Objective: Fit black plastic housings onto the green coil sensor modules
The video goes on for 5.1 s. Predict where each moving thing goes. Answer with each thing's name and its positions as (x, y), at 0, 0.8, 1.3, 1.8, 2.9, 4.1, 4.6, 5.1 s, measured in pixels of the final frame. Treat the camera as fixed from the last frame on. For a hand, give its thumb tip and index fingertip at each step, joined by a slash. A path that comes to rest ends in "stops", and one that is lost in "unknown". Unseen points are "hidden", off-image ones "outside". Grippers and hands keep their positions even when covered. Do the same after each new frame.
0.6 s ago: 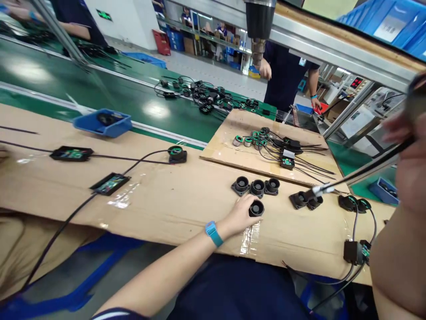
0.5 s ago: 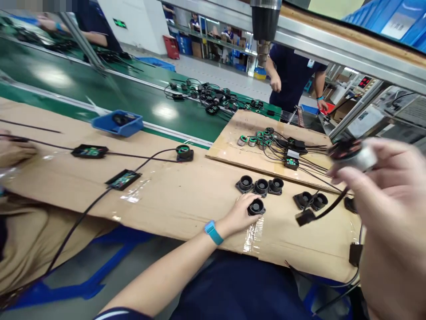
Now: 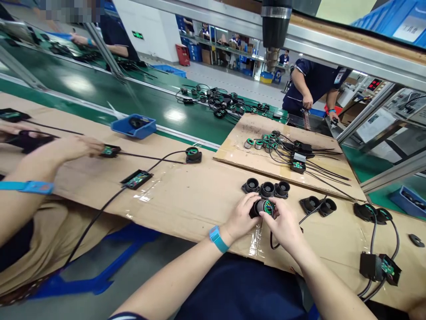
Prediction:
green coil sensor module with cable: (266, 208) (259, 207) (238, 221) (226, 197) (211, 183) (200, 156) stops
black plastic housing: (256, 209) (254, 208) (237, 221) (222, 198) (208, 185) (200, 159) stops
green coil sensor module with cable: hidden hidden hidden hidden hidden hidden (285, 118) (274, 116)
left hand: (259, 214)/(262, 198) (263, 214)/(261, 197) (239, 231)/(241, 208) (191, 210)/(196, 204) (208, 214)/(202, 202) (165, 187)/(160, 182) (170, 189)/(156, 180) (240, 197)/(235, 182)
right hand: (263, 212)/(267, 199) (268, 218)/(268, 201) (243, 228)/(238, 216) (220, 209)/(222, 195) (205, 186)/(207, 183) (242, 139)/(250, 140) (276, 122)/(281, 119) (266, 118)/(269, 115)

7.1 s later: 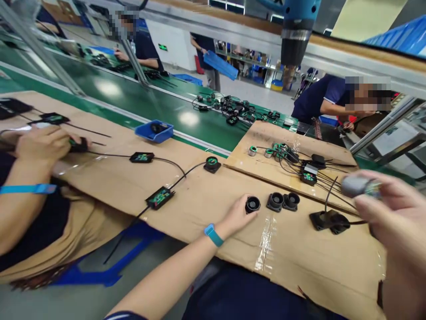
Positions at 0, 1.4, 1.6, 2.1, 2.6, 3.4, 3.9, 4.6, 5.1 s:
green coil sensor module with cable: (359, 187) hidden (254, 208) (253, 211) (256, 205) (260, 192) (327, 216) (381, 236) hidden
black plastic housing: (252, 204) (250, 212) (247, 211) (249, 214) (250, 209) (255, 194) (322, 223) (374, 246) hidden
left hand: (256, 212)/(255, 199) (252, 229)/(242, 202) (252, 217)/(253, 204) (247, 217)/(252, 203) (243, 221)/(238, 195) (219, 210)/(227, 196) (325, 285)/(333, 266) (262, 187)/(262, 183) (271, 211)/(274, 198)

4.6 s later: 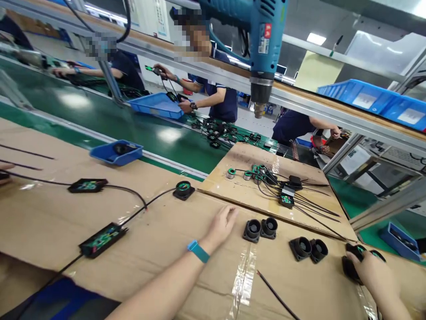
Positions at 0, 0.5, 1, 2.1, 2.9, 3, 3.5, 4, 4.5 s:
green coil sensor module with cable: (357, 254) hidden hidden hidden (359, 267) stops
green coil sensor module with cable: hidden hidden (261, 168) (301, 205) (226, 237) (226, 237) (229, 235) (232, 223) (227, 188)
black plastic housing: (252, 230) (246, 232) (248, 235) (230, 230) (220, 241) (221, 241) (225, 239) (225, 226) (211, 191)
left hand: (237, 214)/(238, 208) (247, 242)/(251, 225) (245, 245)/(251, 227) (236, 239)/(233, 225) (218, 246)/(226, 229) (218, 246)/(225, 229) (230, 249)/(230, 226) (192, 236)/(203, 216) (230, 266)/(225, 215)
right hand: (346, 248)/(354, 254) (285, 181)/(284, 184) (257, 164)/(260, 164) (301, 224)/(311, 196) (220, 246)/(225, 228) (220, 246)/(226, 227) (224, 240)/(223, 231) (222, 228)/(226, 219) (203, 198)/(216, 186)

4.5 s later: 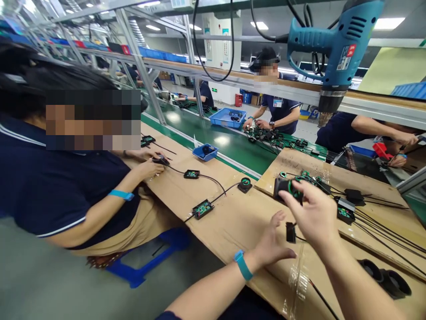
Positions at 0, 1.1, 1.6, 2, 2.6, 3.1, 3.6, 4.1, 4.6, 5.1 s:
green coil sensor module with cable: (293, 189) (247, 191) (252, 191) stops
black plastic housing: (283, 189) (251, 194) stops
green coil sensor module with cable: (281, 177) (281, 177) (278, 179) (300, 165) outside (355, 256) (293, 255) (297, 251) (294, 249) (281, 230)
black plastic housing: (322, 237) (322, 237) (322, 237) (322, 237) (322, 237) (298, 240) (276, 230) (273, 227) (272, 227) (274, 230)
left hand: (296, 257)/(285, 213) (211, 195)/(207, 194) (289, 229)/(291, 232) (289, 220)/(287, 226) (317, 241)/(312, 222) (296, 243)/(306, 230) (281, 238)/(278, 224) (277, 236)/(275, 217) (277, 235)/(275, 217) (275, 232)/(277, 223)
right hand: (283, 193)/(289, 185) (267, 190)/(270, 186) (275, 176)/(282, 174) (297, 168)/(301, 163) outside (354, 265)/(357, 245) (286, 261)/(290, 242) (292, 254)/(293, 241) (290, 251)/(294, 241) (276, 231)/(280, 224)

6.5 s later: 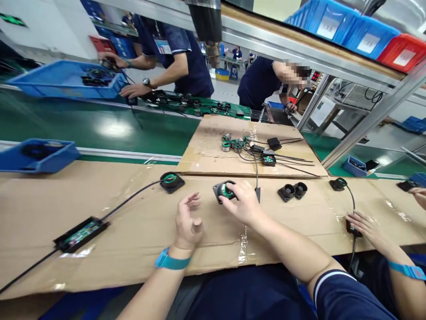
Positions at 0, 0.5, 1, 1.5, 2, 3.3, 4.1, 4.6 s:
green coil sensor module with cable: (228, 189) (222, 204) (290, 181) (363, 173) hidden (337, 186) stops
black plastic housing: (222, 192) (219, 206) (281, 181) (355, 175) hidden (333, 189) stops
green coil sensor module with cable: hidden hidden hidden hidden hidden (341, 127) (257, 197) (252, 197)
black plastic housing: (287, 192) (287, 192) (288, 191) (290, 191) (246, 199) (239, 193) (235, 194) (245, 197)
left hand: (199, 222)/(193, 194) (178, 211)/(185, 196) (213, 217)/(212, 198) (292, 201)/(296, 192) (246, 204)/(251, 191) (245, 199)/(242, 186) (242, 197)/(236, 187) (247, 202)/(247, 190)
right hand: (218, 201)/(220, 190) (220, 211)/(222, 204) (293, 188)/(294, 176) (353, 174)/(356, 174) (317, 169)/(321, 172) (338, 127)/(321, 133) (256, 201)/(256, 193) (249, 202)/(251, 191)

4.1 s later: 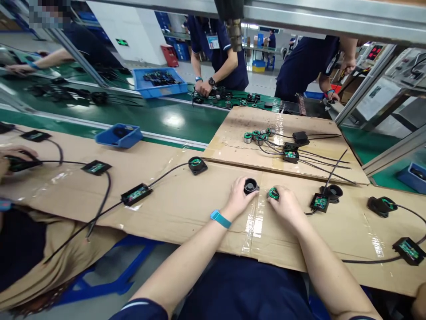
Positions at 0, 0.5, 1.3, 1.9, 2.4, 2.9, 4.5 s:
green coil sensor module with cable: (273, 194) (266, 194) (261, 192) (266, 190) (262, 189) (246, 205) (366, 208)
black plastic housing: (250, 187) (260, 191) (257, 193) (261, 192) (257, 193) (243, 208) (360, 212)
black plastic housing: (332, 193) (332, 193) (332, 193) (332, 193) (332, 193) (332, 193) (269, 187)
left hand: (257, 191)/(252, 180) (261, 197)/(263, 185) (262, 197)/(261, 186) (245, 189)/(247, 177) (236, 178)/(241, 176) (222, 175)/(231, 176) (272, 194)/(271, 193)
right hand: (271, 198)/(272, 190) (262, 198)/(266, 186) (259, 201)/(262, 188) (262, 196)/(267, 185) (257, 201)/(257, 195) (248, 208)/(244, 200) (355, 202)/(362, 203)

